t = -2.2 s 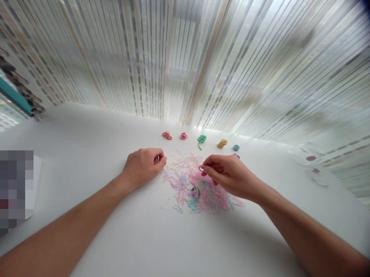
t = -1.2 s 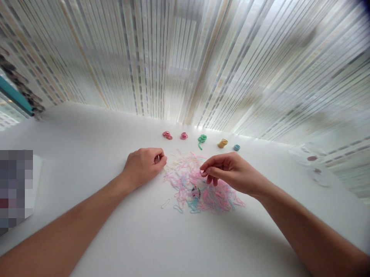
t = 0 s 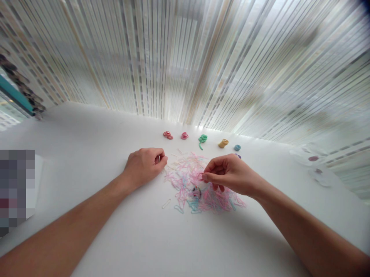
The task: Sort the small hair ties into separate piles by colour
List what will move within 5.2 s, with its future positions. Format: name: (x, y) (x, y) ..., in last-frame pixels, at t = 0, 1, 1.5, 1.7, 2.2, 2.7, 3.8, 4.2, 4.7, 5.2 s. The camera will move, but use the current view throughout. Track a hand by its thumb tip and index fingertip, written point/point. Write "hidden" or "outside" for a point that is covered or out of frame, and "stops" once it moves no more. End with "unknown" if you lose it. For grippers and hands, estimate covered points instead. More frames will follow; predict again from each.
pink fabric hair tie: (200, 177) (179, 149) (200, 172) (207, 177) (213, 189) (216, 188) (209, 162) (195, 142) (182, 137) (183, 137)
right hand: (199, 181)/(205, 182) (181, 150)/(185, 155) (199, 173)/(205, 176) (208, 181)/(209, 177) (220, 194)/(219, 200) (222, 195)/(220, 202) (212, 167)/(210, 164) (195, 142)/(195, 143) (185, 137)/(184, 139) (187, 135)/(186, 136)

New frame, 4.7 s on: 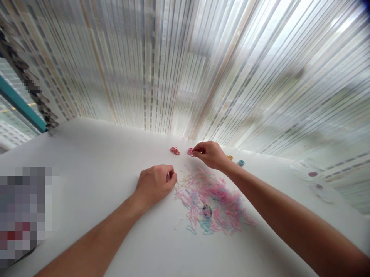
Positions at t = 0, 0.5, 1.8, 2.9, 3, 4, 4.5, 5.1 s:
dark multicoloured hair tie: (207, 210) (207, 210) (207, 210) (210, 212) (213, 211) (217, 209) (222, 206) (226, 211)
right hand: (193, 153)/(192, 155) (194, 151)/(193, 151) (247, 187)/(247, 194) (215, 212)/(216, 214) (217, 211)/(218, 213) (224, 212)/(223, 217) (223, 211)/(222, 206) (229, 215)/(223, 207)

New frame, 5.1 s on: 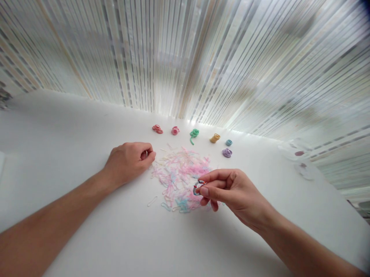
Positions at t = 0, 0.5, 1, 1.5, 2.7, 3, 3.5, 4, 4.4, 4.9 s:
dark multicoloured hair tie: (199, 188) (201, 189) (199, 185) (198, 184) (213, 162) (221, 151) (204, 145) stops
right hand: (200, 192)/(198, 184) (199, 188)/(198, 183) (199, 187)/(198, 186) (198, 188)/(198, 186) (214, 162)/(215, 167) (222, 149)/(223, 155) (211, 142)/(210, 148) (219, 145)/(215, 148) (220, 147)/(215, 150) (226, 142)/(224, 151)

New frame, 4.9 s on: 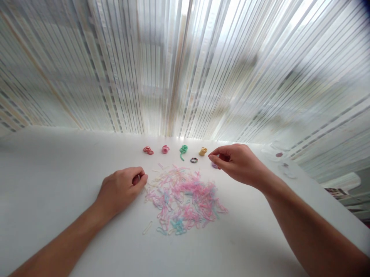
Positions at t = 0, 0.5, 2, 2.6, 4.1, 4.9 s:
left hand: (145, 176)/(139, 184) (145, 176)/(140, 184) (146, 176)/(138, 185) (146, 177)/(140, 184) (146, 176)/(139, 184) (170, 183)/(167, 163)
right hand: (211, 158)/(212, 165) (222, 174)/(221, 182) (223, 181)/(221, 191) (222, 181)/(221, 188) (202, 215)/(199, 181) (183, 192)/(186, 166)

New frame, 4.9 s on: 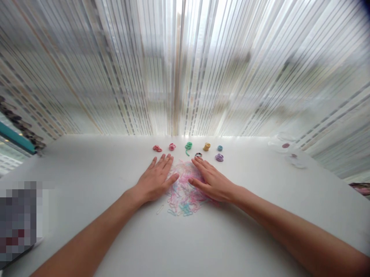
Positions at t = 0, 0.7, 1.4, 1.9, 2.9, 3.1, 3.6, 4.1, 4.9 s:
heap of pastel elastic bands: (186, 188) (188, 191) (187, 189) (187, 184) (187, 180) (181, 183) (188, 181) (188, 178) (188, 181)
left hand: (178, 175)/(175, 158) (185, 181)/(188, 166) (186, 209)/(173, 166) (191, 207)/(181, 162) (182, 180)/(174, 157) (178, 214)/(167, 167) (189, 192)/(178, 160) (192, 199)/(180, 158) (194, 205)/(188, 160)
right hand: (189, 181)/(191, 160) (200, 183)/(192, 167) (188, 198)/(193, 164) (184, 202)/(186, 162) (184, 197)/(187, 159) (181, 212)/(185, 163) (191, 181)/(195, 158) (188, 181)/(191, 158) (188, 195)/(186, 162)

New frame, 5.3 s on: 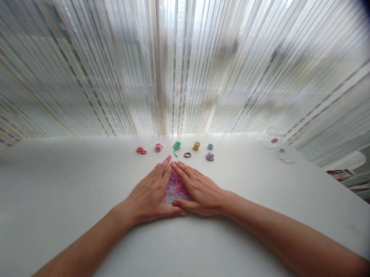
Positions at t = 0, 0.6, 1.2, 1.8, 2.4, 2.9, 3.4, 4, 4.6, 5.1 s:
thin pink elastic band: hidden hidden hidden hidden hidden (177, 185) (181, 175) (180, 183) (145, 241) (130, 252)
left hand: (184, 214)/(176, 163) (183, 205)/(178, 166) (156, 168)/(163, 154) (140, 170)/(142, 181) (150, 173)/(144, 187) (151, 174)/(145, 187) (151, 175)/(147, 187) (150, 173)/(147, 186) (148, 171)/(147, 184) (150, 170)/(148, 183)
right hand: (173, 205)/(172, 165) (181, 198)/(174, 166) (193, 177)/(186, 173) (191, 178)/(187, 178) (186, 187)/(180, 186) (184, 189)/(178, 188) (186, 176)/(185, 179) (181, 183)/(186, 188) (153, 241)/(151, 245) (139, 251)/(137, 252)

